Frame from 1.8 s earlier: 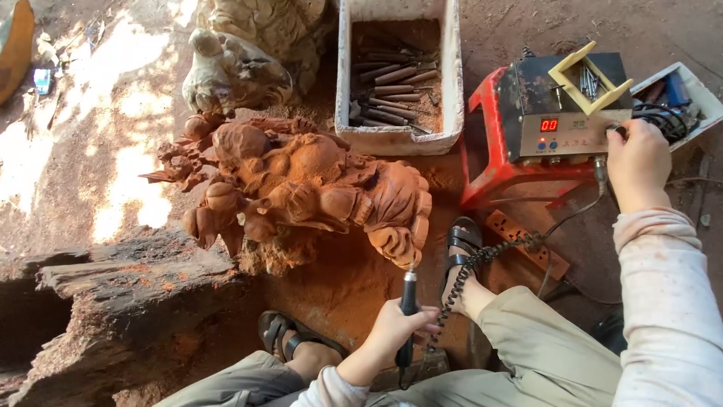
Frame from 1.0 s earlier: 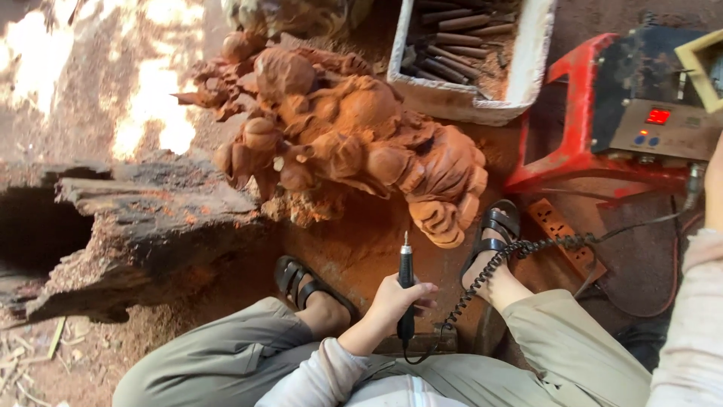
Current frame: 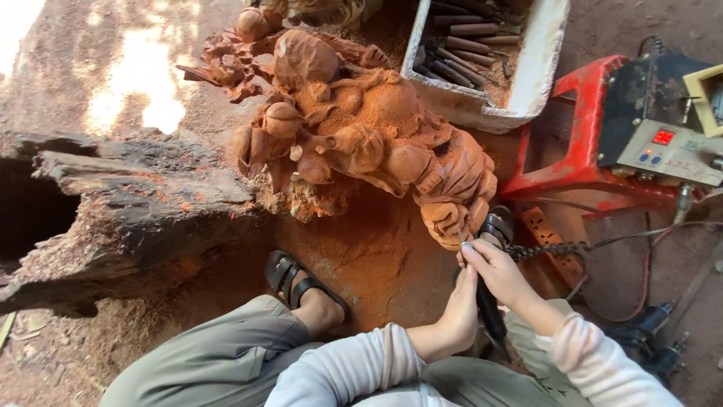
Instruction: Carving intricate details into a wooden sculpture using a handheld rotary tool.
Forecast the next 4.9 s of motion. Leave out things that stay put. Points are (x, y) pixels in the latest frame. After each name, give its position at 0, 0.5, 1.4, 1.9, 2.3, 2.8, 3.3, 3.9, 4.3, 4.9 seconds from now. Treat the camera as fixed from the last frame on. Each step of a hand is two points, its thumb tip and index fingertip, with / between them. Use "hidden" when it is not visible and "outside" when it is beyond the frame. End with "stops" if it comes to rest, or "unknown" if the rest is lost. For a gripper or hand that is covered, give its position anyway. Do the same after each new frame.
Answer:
black handheld rotary carving tool: (483, 289) (482, 282) (477, 284) (473, 287) (462, 289) (459, 288) (458, 289) (433, 286) stops
left hand: (467, 268)/(485, 262) (466, 257)/(485, 250) (464, 258)/(481, 254) (458, 263)/(477, 257) (450, 261)/(470, 265) (448, 262)/(468, 267) (447, 261)/(467, 268) (428, 258)/(443, 277) (429, 250)/(444, 273) (429, 251)/(443, 275)
right hand: (468, 250)/(461, 263) (459, 240)/(465, 247) (456, 244)/(463, 251) (450, 247)/(456, 248) (447, 248)/(455, 253) (444, 249)/(455, 253) (444, 250)/(453, 252) (436, 244)/(428, 260) (427, 235)/(422, 246) (431, 240)/(427, 253)

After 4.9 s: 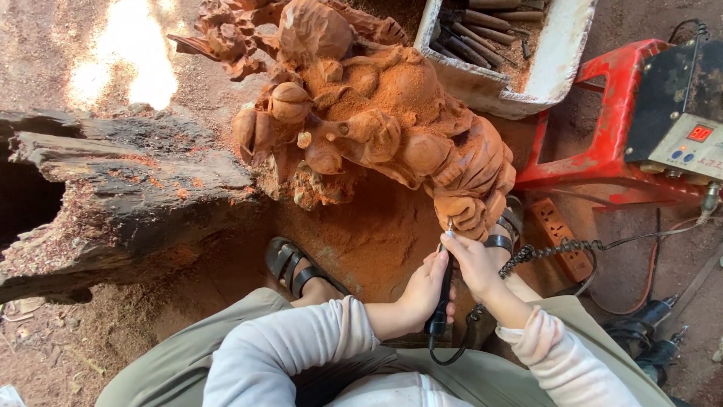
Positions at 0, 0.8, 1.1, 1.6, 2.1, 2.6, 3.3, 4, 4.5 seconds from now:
right hand: (441, 235)/(436, 248) (441, 228)/(433, 253) (441, 232)/(433, 259) (443, 238)/(437, 266) (443, 229)/(435, 254) (443, 231)/(437, 257) (450, 237)/(438, 262) (442, 244)/(437, 254) (440, 238)/(439, 252)

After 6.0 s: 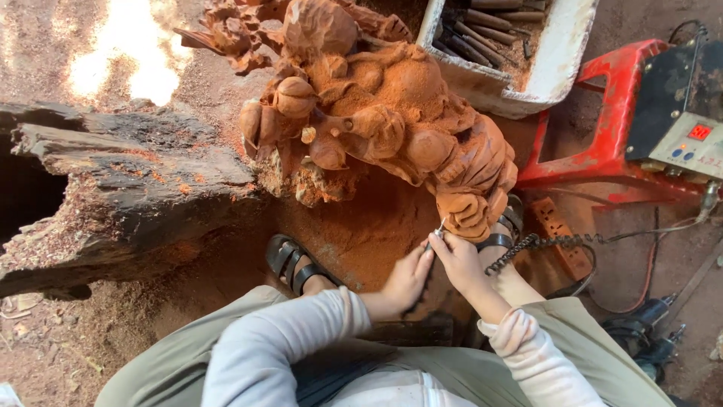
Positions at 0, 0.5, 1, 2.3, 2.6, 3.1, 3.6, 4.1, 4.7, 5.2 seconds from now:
black handheld rotary carving tool: (423, 267) (416, 246) (415, 250) (437, 262) (440, 270) (449, 275) (450, 275) (453, 277) (450, 276) (440, 269)
left hand: (432, 252)/(434, 262) (424, 243)/(417, 251) (425, 240)/(422, 261) (441, 253)/(445, 272) (439, 253)/(449, 272) (444, 254)/(459, 268) (443, 253)/(459, 259) (446, 256)/(463, 265) (443, 254)/(458, 262) (440, 247)/(446, 258)
right hand: (429, 236)/(433, 254) (432, 227)/(423, 237) (427, 224)/(421, 234) (443, 237)/(433, 242) (440, 236)/(432, 242) (444, 238)/(439, 243) stops

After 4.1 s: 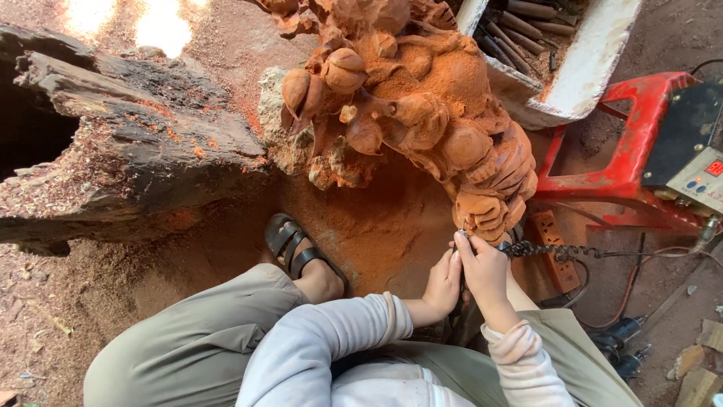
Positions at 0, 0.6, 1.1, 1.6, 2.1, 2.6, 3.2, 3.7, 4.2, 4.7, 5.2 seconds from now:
black handheld rotary carving tool: (460, 274) (457, 273) (448, 265) (446, 264) (443, 257) (444, 261) (449, 279) (411, 252) (392, 221) (435, 214) (471, 197)
left hand: (455, 252)/(469, 264) (454, 250)/(466, 260) (453, 243)/(455, 254) (449, 244)/(455, 258) (453, 245)/(453, 244) (446, 239)/(450, 256) (453, 260)/(455, 273) (422, 246)/(420, 245) (411, 216)/(414, 222) (442, 191)/(445, 212) (472, 162)/(484, 181)
right hand: (456, 235)/(452, 244) (453, 231)/(449, 247) (453, 232)/(449, 244) (450, 229)/(447, 248) (449, 227)/(444, 239) (448, 232)/(444, 248) (457, 241)/(448, 241) (433, 232)/(420, 235) (478, 256)/(469, 254) (589, 305)/(556, 284) (571, 359)/(538, 350)

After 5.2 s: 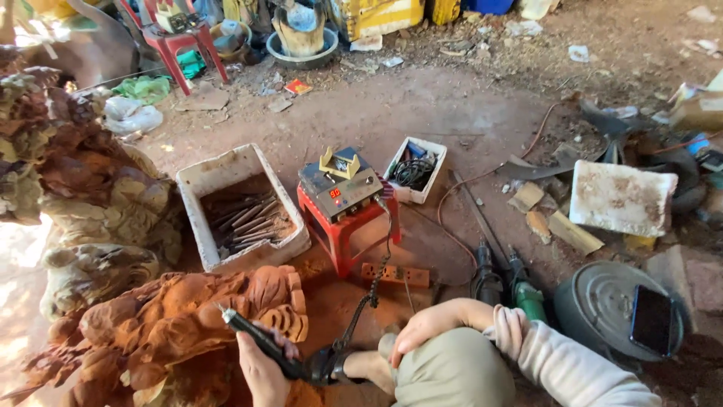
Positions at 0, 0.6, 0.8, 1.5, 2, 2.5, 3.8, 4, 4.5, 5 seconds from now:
black handheld rotary carving tool: (263, 343) (240, 331) (221, 331) (219, 328) (271, 305) (324, 327) (328, 372) (330, 362) stops
left hand: (237, 332)/(263, 329) (206, 322)/(239, 316) (182, 329)/(220, 316) (186, 314)/(214, 309) (238, 288)/(265, 285) (297, 308)/(328, 311) (322, 370)/(337, 371) (321, 362)/(328, 359) (319, 352)/(322, 348) (327, 358)/(331, 354)
right hand: (405, 349)/(398, 366) (391, 338)/(393, 361) (371, 327)/(376, 350) (331, 322)/(339, 355) (370, 282)/(375, 317) (394, 280)/(388, 282) (322, 354)/(324, 358) (325, 345)/(327, 345) (326, 338)/(329, 340) (324, 341)/(330, 346)

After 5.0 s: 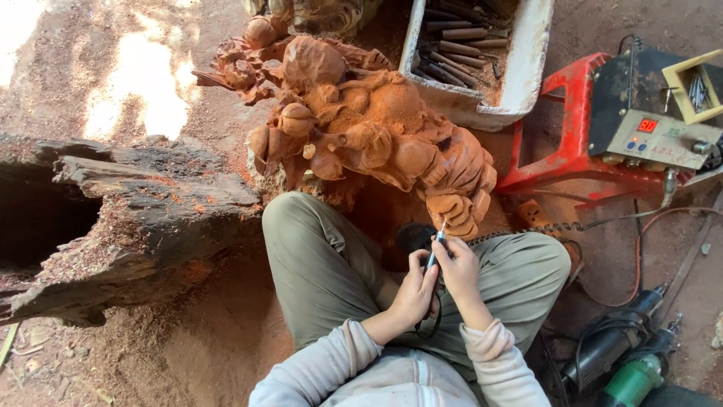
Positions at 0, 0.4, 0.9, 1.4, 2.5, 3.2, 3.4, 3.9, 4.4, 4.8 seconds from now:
black handheld rotary carving tool: (430, 267) (435, 280) (442, 281) (445, 281) (435, 276) (426, 268) (423, 263) (417, 257) (417, 259) (421, 262)
left hand: (431, 265)/(431, 259) (438, 274)/(443, 266) (440, 269)/(444, 262) (443, 268)/(448, 262) (439, 268)/(443, 262) (432, 266)/(433, 259) (430, 263)/(430, 258) (421, 253)/(420, 249) (420, 257)/(417, 248) (426, 262)/(424, 253)
right hand: (433, 242)/(431, 247) (428, 250)/(434, 254) (429, 247)/(445, 261) (432, 249)/(446, 256) (428, 245)/(439, 259) (426, 241)/(435, 258) (427, 240)/(435, 256) stops

